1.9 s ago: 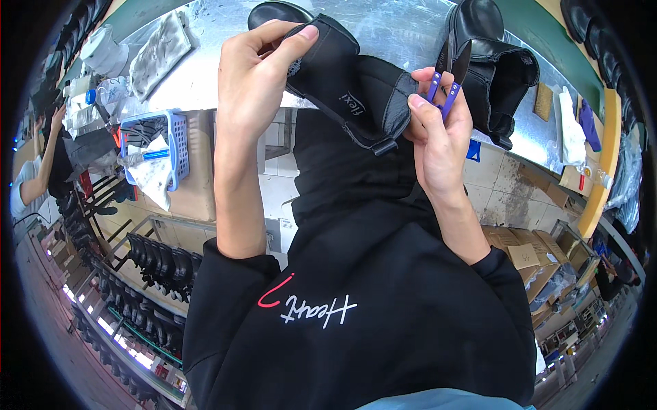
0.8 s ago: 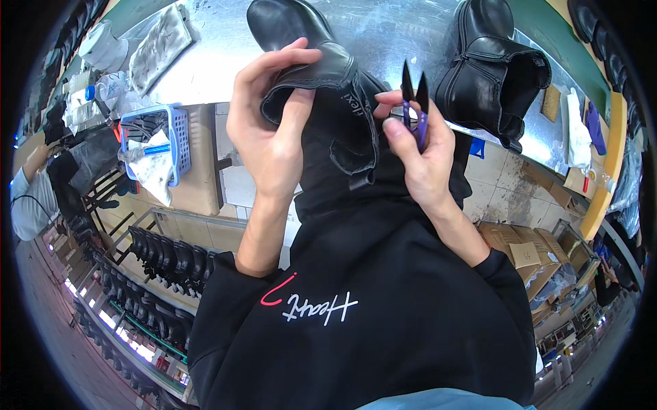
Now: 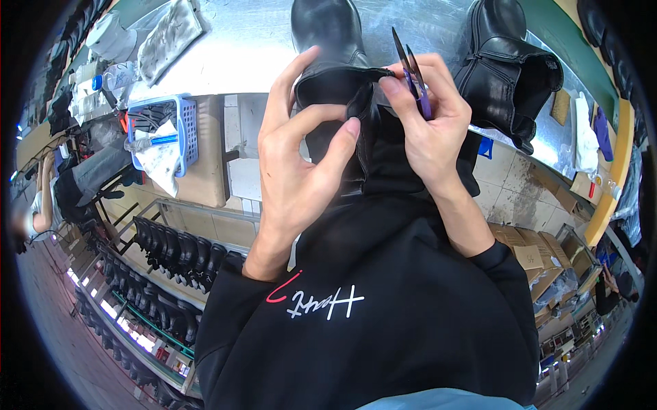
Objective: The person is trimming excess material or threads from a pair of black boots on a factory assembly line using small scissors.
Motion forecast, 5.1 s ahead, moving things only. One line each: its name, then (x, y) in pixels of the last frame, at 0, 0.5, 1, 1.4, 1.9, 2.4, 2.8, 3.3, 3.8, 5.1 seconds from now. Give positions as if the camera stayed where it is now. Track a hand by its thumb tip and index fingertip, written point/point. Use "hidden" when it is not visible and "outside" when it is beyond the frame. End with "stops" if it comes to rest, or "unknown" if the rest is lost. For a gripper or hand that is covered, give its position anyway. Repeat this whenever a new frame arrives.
black leather ankle boot: (337, 87) (359, 101) (370, 104) (355, 100) (356, 102) (350, 103) (350, 102) (349, 104) (348, 96) (374, 24)
purple-handled thread snips: (413, 74) (429, 48) (454, 51) (421, 95) (416, 64) (389, 102) (386, 104) (387, 107) (409, 74) (537, 119)
left hand: (353, 127)/(345, 114) (344, 105)/(342, 91) (347, 97)/(353, 81) (334, 121)/(346, 102) (329, 101)/(338, 82) (321, 114)/(329, 92) (324, 122)/(333, 98) (327, 127)/(335, 106) (326, 125)/(333, 102) (323, 35)/(345, 4)
right hand: (383, 84)/(385, 71) (386, 65)/(376, 61) (407, 72)/(406, 53) (378, 105)/(388, 88) (408, 90)/(403, 48) (383, 118)/(380, 82) (384, 121)/(379, 90) (385, 122)/(379, 94) (413, 93)/(408, 71) (535, 102)/(538, 101)

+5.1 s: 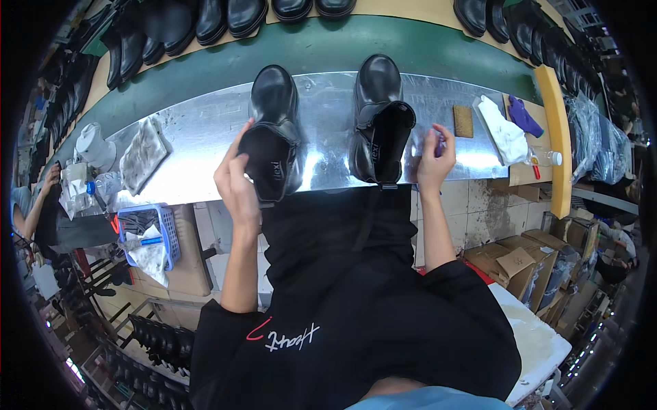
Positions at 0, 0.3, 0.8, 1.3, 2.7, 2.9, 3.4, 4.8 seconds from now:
black leather ankle boot: (273, 133) (273, 119) (267, 127) stops
black leather ankle boot: (381, 121) (381, 121) (379, 119) (376, 124) (353, 133) (355, 135) (352, 136) (365, 133)
purple-handled thread snips: (439, 143) (434, 131) (435, 128) (433, 121) (437, 125) (437, 126) (437, 124) (432, 121)
left hand: (238, 157)/(248, 126) (243, 134)/(241, 102) (383, 132)/(384, 91) (369, 127)/(389, 109) (350, 177)/(351, 145) (338, 175)/(345, 143) (345, 166)/(342, 136) (366, 180)/(340, 142)
right hand: (432, 130)/(436, 127) (425, 128)/(429, 125) (427, 119)/(429, 115) (428, 114)/(430, 112) (431, 115)/(432, 114) (430, 115)/(433, 113) (431, 114)/(432, 111) (425, 117)/(426, 120)

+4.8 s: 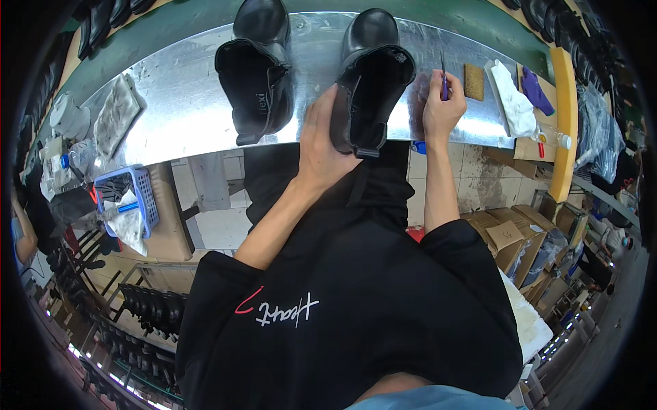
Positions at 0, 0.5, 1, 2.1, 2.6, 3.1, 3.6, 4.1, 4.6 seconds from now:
black leather ankle boot: (370, 82) (403, 100) (363, 85) (369, 99) (379, 114) (372, 115) (363, 98) (371, 94) (354, 96)
purple-handled thread snips: (445, 80) (446, 73) (443, 86) (449, 101) (459, 123) (466, 123) (449, 114) (462, 102) (447, 108)
left hand: (366, 135)/(340, 89) (369, 154)/(383, 97) (364, 146)/(332, 90) (355, 104)/(360, 92) (375, 129)/(390, 117) (385, 130)/(385, 115) (378, 125)/(377, 111) (381, 126)/(382, 115) (372, 130)/(357, 126)
right hand: (437, 74)/(438, 78) (438, 75)/(437, 78) (436, 71)/(437, 72) (420, 104)/(418, 91) (437, 130)/(434, 112) (453, 134)/(447, 113) (431, 112)/(426, 99) (439, 112)/(434, 94) (423, 103)/(422, 91)

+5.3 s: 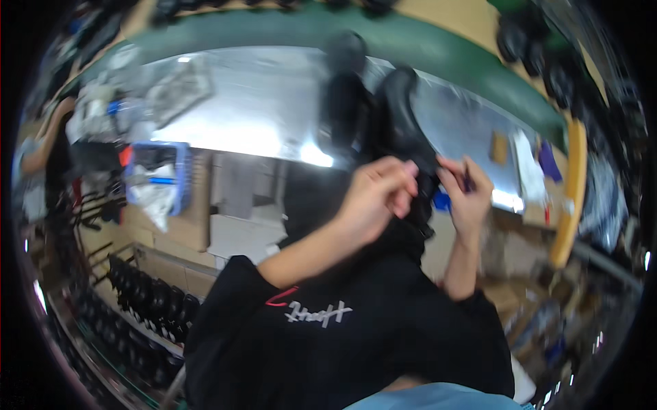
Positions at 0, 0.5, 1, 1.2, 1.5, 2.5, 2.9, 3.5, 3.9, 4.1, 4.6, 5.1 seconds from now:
black leather ankle boot: (406, 149) (410, 157) (404, 160) (405, 163) (404, 178) (413, 180) (422, 177) (424, 176) (426, 166) (460, 183) (564, 191) (585, 194)
purple-handled thread snips: (467, 179) (474, 191) (471, 186) (473, 181) (485, 186) (489, 195) (488, 197) (479, 199) (479, 196) (542, 205) (618, 164) (617, 159)
left hand: (412, 167)/(412, 180) (418, 169)/(423, 181) (410, 161)/(414, 176) (399, 168)/(408, 176) (376, 200)/(372, 183) (392, 217)/(389, 164) (399, 218)/(407, 181) (410, 212)/(402, 161) (415, 190)/(419, 147) (446, 202)/(452, 135) (575, 248)/(513, 18) (573, 357)/outside
right hand: (443, 173)/(446, 162) (441, 183)/(447, 169) (436, 180)/(441, 165) (435, 178)/(441, 161) (447, 180)/(451, 168) (456, 190)/(458, 179) (465, 196)/(462, 186) (464, 196)/(462, 191) (466, 196)/(461, 187) (549, 214)/(527, 177) (612, 193)/(622, 142) (620, 186)/(625, 133)

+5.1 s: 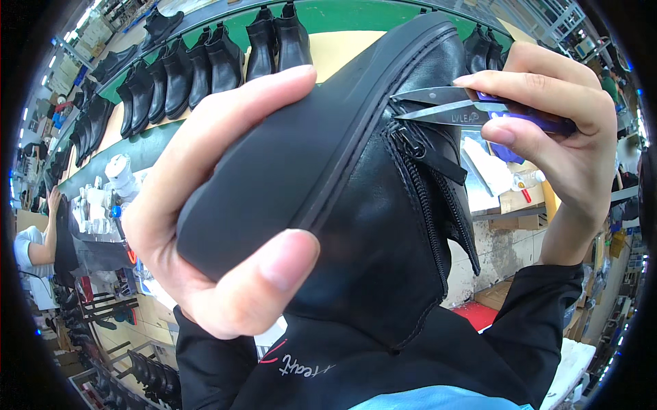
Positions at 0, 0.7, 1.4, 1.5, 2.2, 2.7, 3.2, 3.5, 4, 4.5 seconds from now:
black leather ankle boot: (339, 179) (345, 174) (346, 176) (346, 175) (346, 171) (346, 174) (340, 173) (333, 172) (355, 196) (341, 187)
purple-handled thread snips: (477, 108) (476, 120) (471, 123) (470, 123) (466, 122) (460, 124) (463, 110) (462, 109) (403, 175) (382, 197)
left hand: (293, 259)/(258, 77) (342, 292)/(303, 101) (348, 277)/(317, 115) (348, 275)/(317, 115) (352, 272)/(323, 118) (353, 264)/(328, 121) (341, 256)/(307, 114) (313, 255)/(283, 113) (321, 191)/(339, 159) (333, 237)/(327, 221)
right hand: (495, 126)/(475, 79) (482, 146)/(466, 91) (480, 146)/(462, 104) (480, 148)/(462, 104) (477, 146)/(459, 99) (466, 150)/(451, 105) (472, 126)/(457, 95) (480, 137)/(460, 109) (496, 99)/(485, 111) (368, 189)/(368, 197)

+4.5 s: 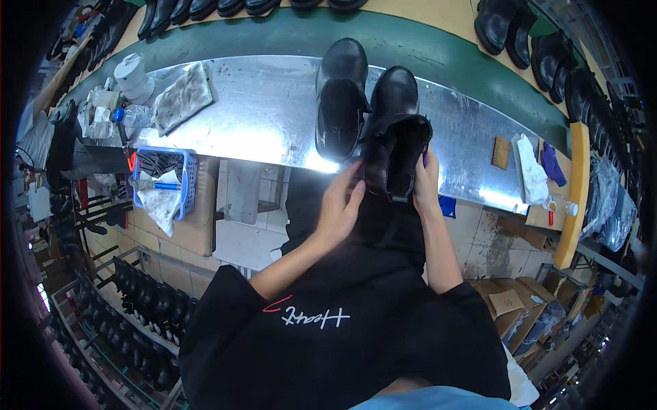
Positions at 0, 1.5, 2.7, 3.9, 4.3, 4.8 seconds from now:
black leather ankle boot: (341, 99) (341, 99) (337, 107) outside outside outside
black leather ankle boot: (393, 135) (362, 132) (384, 123) outside outside outside
purple-handled thread snips: (425, 159) (488, 144) (463, 148) (459, 167) (463, 167) (467, 166)
left hand: (361, 185)/(357, 164) (304, 143)/(314, 131) (350, 161)/(348, 151) outside outside outside
right hand: (413, 144)/(409, 152) (476, 135)/(473, 149) (459, 141)/(460, 155) (454, 150)/(459, 162) (457, 152)/(460, 165) (460, 153)/(462, 166)

